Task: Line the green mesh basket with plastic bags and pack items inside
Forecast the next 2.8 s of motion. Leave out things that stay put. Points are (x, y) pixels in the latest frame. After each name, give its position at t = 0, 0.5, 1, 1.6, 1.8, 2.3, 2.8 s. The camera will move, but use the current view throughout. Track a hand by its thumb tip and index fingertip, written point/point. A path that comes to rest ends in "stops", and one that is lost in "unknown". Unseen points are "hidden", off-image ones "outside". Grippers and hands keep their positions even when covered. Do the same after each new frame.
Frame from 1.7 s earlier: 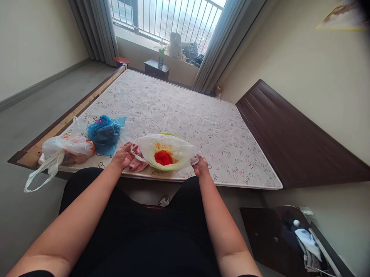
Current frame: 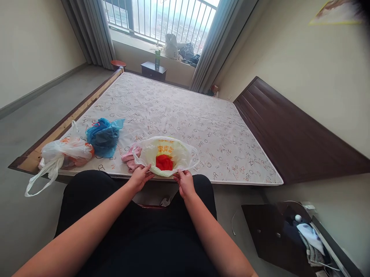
white plastic bag with orange print and red contents: (165, 156) (163, 156) (166, 155) (168, 150) (165, 144) (163, 163) (169, 160)
left hand: (153, 164)/(151, 163) (148, 160)/(144, 166) (142, 147)/(140, 147) (133, 124)/(132, 127) (132, 116)/(132, 118) (169, 142)/(171, 137) (172, 154)/(172, 148)
right hand: (177, 167)/(179, 169) (184, 167)/(183, 173) (193, 158)/(195, 159) (207, 146)/(204, 148) (207, 138)/(202, 138) (169, 143)/(169, 143) (179, 140)/(180, 142)

